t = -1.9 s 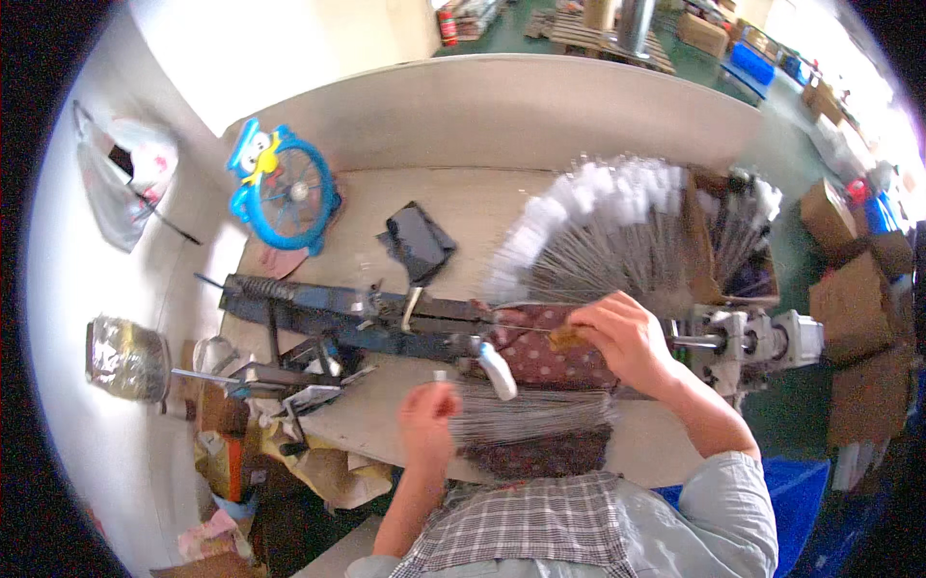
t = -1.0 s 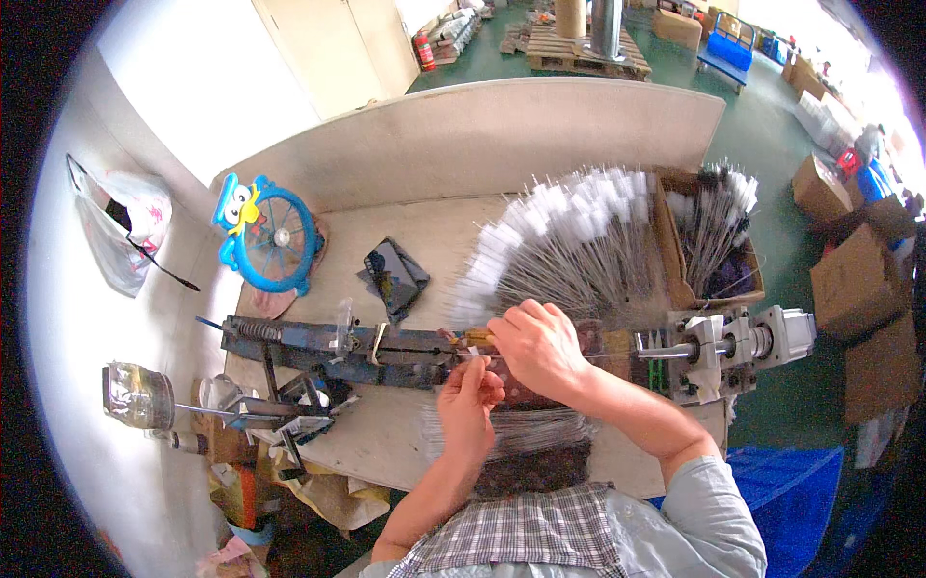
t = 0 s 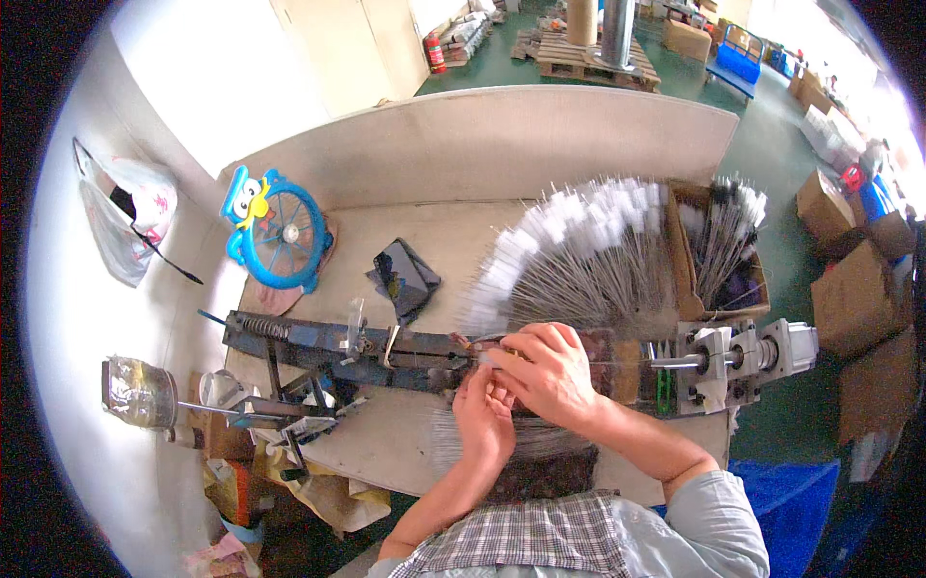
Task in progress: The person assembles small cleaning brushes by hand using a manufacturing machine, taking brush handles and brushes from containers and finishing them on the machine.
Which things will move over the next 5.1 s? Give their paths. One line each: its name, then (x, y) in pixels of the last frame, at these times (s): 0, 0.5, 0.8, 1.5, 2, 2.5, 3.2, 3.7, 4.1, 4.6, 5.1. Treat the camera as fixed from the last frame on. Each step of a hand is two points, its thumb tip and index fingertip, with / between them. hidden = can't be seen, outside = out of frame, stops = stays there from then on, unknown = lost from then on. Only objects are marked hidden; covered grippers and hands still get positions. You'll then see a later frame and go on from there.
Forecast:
small yellow comb tool: hidden hidden hidden hidden hidden (494, 352) (510, 368) stops
white and blue clamp lever: (483, 400) (483, 400) (483, 400) (483, 400) (483, 400) (483, 400) (483, 400) (483, 400) (483, 400) (429, 390) (387, 392)
thin wire brush stem: (557, 360) (558, 362) (553, 362) (553, 363) (555, 364) (552, 363) (571, 365) stops
thin wire brush stem: hidden hidden hidden hidden hidden hidden hidden hidden hidden (536, 418) (576, 302)
tuft of white bristles: (486, 358) (483, 361) (477, 365) (478, 366) (477, 368) (485, 367) (521, 368) stops
left hand: (480, 372)/(490, 363) (490, 371)/(488, 366) (476, 371)/(484, 368) (487, 365)/(489, 361) (488, 367)/(487, 361) (456, 367)/(485, 355) (454, 410)/(457, 393) (263, 454)/(279, 452) (400, 429)/(412, 423) (410, 368)/(437, 378) (594, 389)/(595, 361)
right hand: (505, 375)/(501, 351) (505, 380)/(494, 358) (501, 376)/(491, 351) (514, 375)/(507, 356) (512, 373)/(506, 355) (526, 372)/(524, 352) (581, 418)/(575, 413) (590, 420)/(587, 415) (598, 416)/(591, 410) (607, 425)/(598, 412) (660, 336)/(647, 325)

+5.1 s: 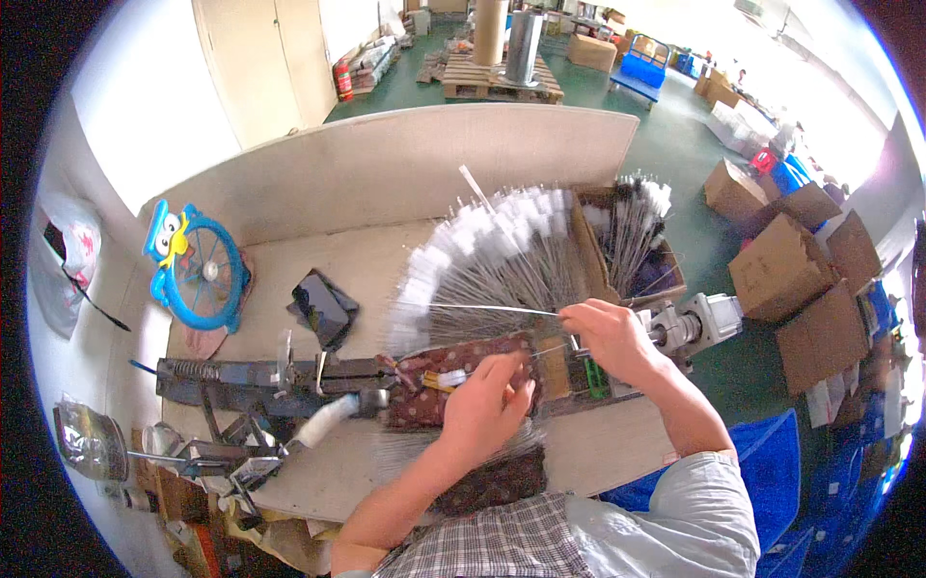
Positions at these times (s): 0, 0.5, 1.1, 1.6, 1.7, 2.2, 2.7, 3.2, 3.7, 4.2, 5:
small yellow comb tool: (435, 381) (435, 381) hidden hidden hidden hidden (447, 389) (470, 383) (486, 366) (416, 357) (432, 373)
white and blue clamp lever: (324, 420) (324, 420) (324, 423) (420, 416) (422, 414) (410, 414) stops
thin wire brush stem: (506, 363) (477, 338) hidden hidden hidden hidden hidden hidden hidden hidden hidden
thin wire brush stem: (495, 308) (481, 350) (485, 367) stops
tuft of white bristles: hidden hidden hidden hidden hidden hidden (275, 457) (337, 446) (470, 372) (420, 375) (419, 373)
left hand: (527, 387)/(522, 360) (501, 342)/(500, 325) (341, 417)/(366, 418) (417, 404)/(419, 410) (418, 396)/(425, 401) (379, 416)/(373, 415) (281, 448)/(295, 448) (359, 444)/(363, 445) (461, 376)/(467, 374) (415, 376)/(426, 379) (408, 382)/(421, 376)
right hand: (582, 327)/(568, 319) (551, 360)/(552, 353) (405, 378)/(407, 375) (414, 378)/(420, 375) (429, 372)/(430, 367) (446, 399)/(439, 393) (452, 389)/(449, 380) (483, 392)/(465, 378) (498, 366)/(491, 355) (430, 356)/(430, 346) (433, 383)/(428, 358)

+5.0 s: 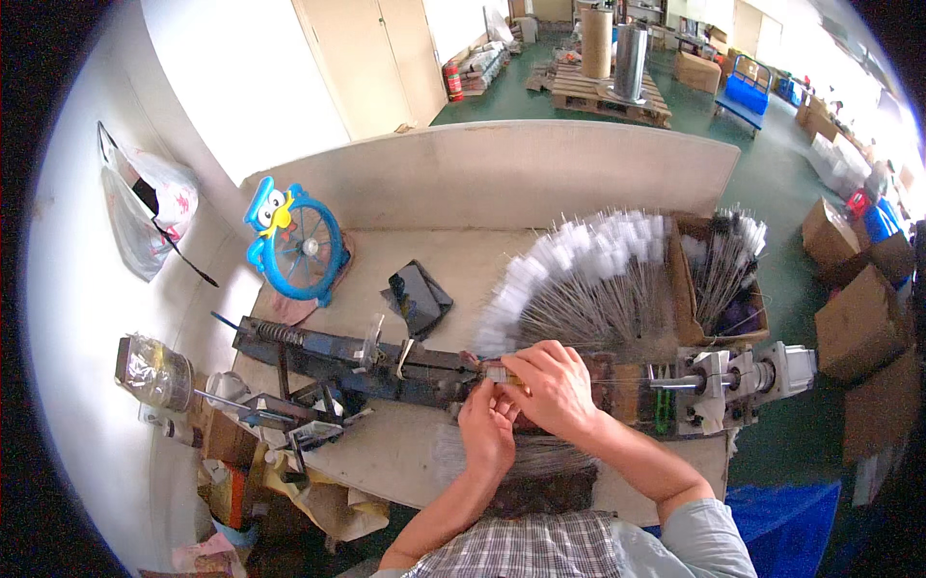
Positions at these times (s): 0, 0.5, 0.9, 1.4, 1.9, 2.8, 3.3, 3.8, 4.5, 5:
thin wire brush stem: (564, 377) (564, 378) (563, 380) (563, 380) (564, 381) (562, 379) (605, 383) stops
tuft of white bristles: (496, 374) (496, 374) (490, 378) (489, 377) (490, 379) (501, 382) (535, 377) stops
left hand: (484, 383)/(498, 379) (497, 382)/(498, 377) (487, 386)/(491, 383) (497, 385)/(499, 378) (495, 384)/(497, 378) (453, 383)/(495, 372) (452, 420)/(459, 405) (291, 458)/(307, 452) (482, 412)/(487, 407) (444, 433)/(469, 443)
right hand: (508, 387)/(508, 363) (521, 393)/(515, 372) (516, 396)/(508, 376) (516, 395)/(509, 371) (516, 392)/(510, 373) (542, 394)/(541, 385) outside outside outside (391, 547)/outside

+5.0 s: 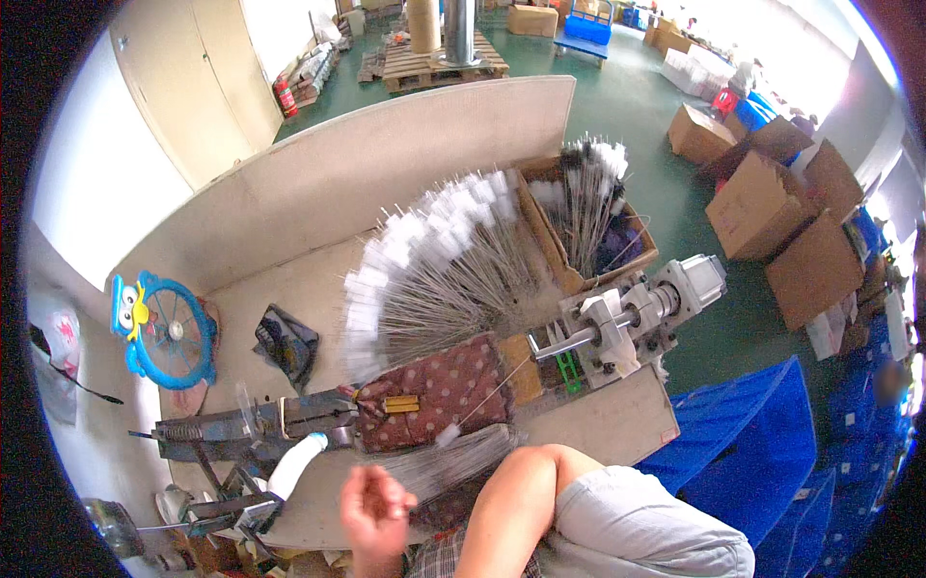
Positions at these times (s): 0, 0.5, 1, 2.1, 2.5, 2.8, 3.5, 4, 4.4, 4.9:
small yellow comb tool: (401, 403) (401, 403) (401, 403) (401, 403) (401, 403) (399, 404) (393, 408) (424, 420) (421, 427) (435, 385)
white and blue clamp lever: (295, 462) (295, 462) (295, 462) (295, 462) (295, 462) (315, 464) (382, 445) (367, 445) stops
thin wire brush stem: (485, 397) (495, 382) (433, 366) hidden hidden hidden hidden hidden hidden hidden
thin wire brush stem: hidden hidden hidden (505, 375) (461, 392) (450, 380) (446, 383) stops
tuft of white bristles: hidden hidden hidden hidden hidden hidden hidden hidden (287, 483) (406, 406)
left hand: (352, 478)/(381, 480) (517, 373)/(512, 356) (446, 384)/(444, 372) (471, 380)/(485, 376) (432, 419)/(444, 414) (337, 452)/(365, 459) (396, 426)/(397, 424) (320, 457)/(332, 459) (285, 490)/(294, 488) (405, 419)/(417, 418)

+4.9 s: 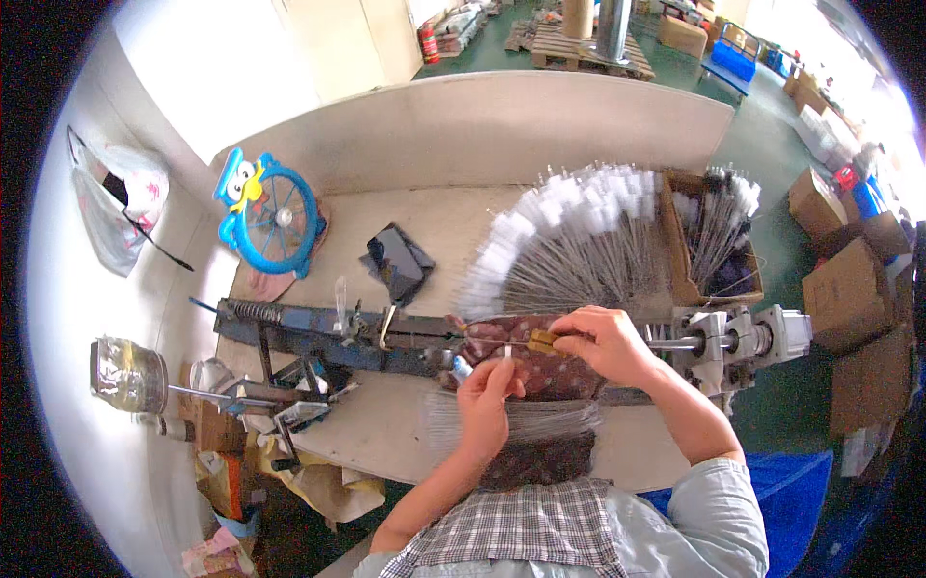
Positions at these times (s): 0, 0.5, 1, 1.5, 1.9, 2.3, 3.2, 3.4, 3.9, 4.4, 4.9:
small yellow comb tool: (544, 341) (552, 346) (497, 339) (499, 341) (494, 337) (488, 332) hidden hidden hidden (496, 331) (501, 353)
tuft of white bristles: (508, 353) (516, 335) (484, 340) (481, 337) (490, 335) (485, 342) (494, 340) (487, 340) (487, 342) (492, 342) (518, 343)
left hand: (502, 365)/(512, 368) (500, 348)/(510, 348) (481, 348)/(500, 353) (456, 344)/(484, 335) (474, 347)/(485, 343) (489, 346)/(489, 338) (473, 346)/(484, 340) (475, 347)/(483, 343) (486, 348)/(487, 341) (486, 350)/(486, 336) (464, 364)/(484, 346)
right hand: (563, 346)/(559, 330) (566, 348)/(561, 330) (503, 337)/(503, 327) (492, 352)/(498, 321) (498, 356)/(493, 333) (518, 355)/(511, 335) (503, 352)/(502, 325) (509, 355)/(505, 335) (510, 358)/(504, 337) (529, 352)/(529, 333) (552, 362)/(547, 348)

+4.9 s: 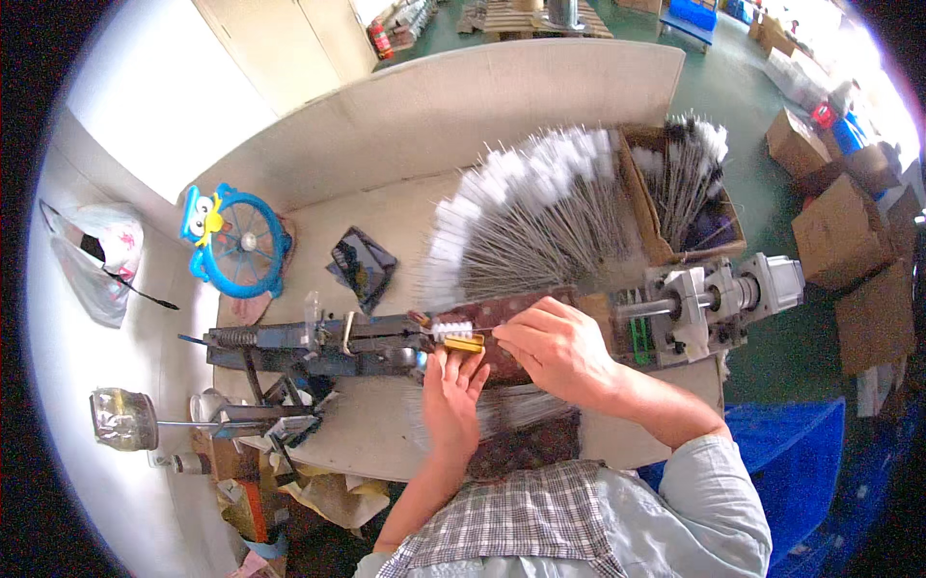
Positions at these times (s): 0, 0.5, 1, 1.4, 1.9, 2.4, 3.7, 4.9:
small yellow comb tool: (463, 344) (468, 342) (468, 342) (468, 342) (468, 342) (468, 342) (468, 340) (489, 334)
white and blue clamp lever: (424, 360) (424, 360) (424, 360) (417, 360) (361, 379) (361, 379) (439, 368) (435, 365)
thin wire brush stem: (524, 321) (528, 327) (528, 327) (528, 327) (557, 349) (517, 292) hidden hidden
thin wire brush stem: hidden hidden hidden (520, 383) (574, 239) (526, 298) (519, 325) (515, 323)
left hand: (428, 359)/(450, 337) (270, 462)/(282, 456) (355, 426)/(364, 422) (418, 361)/(445, 364) (544, 367)/(555, 364) (539, 301)/(540, 280) (463, 366)/(455, 366) (448, 378)/(459, 379)
right hand: (512, 347)/(504, 333) (564, 386)/(558, 380) (575, 379)/(569, 373) (575, 381)/(564, 372) (651, 274)/(638, 263) (598, 320)/(595, 313) (492, 371)/(487, 365) (512, 333)/(503, 317)

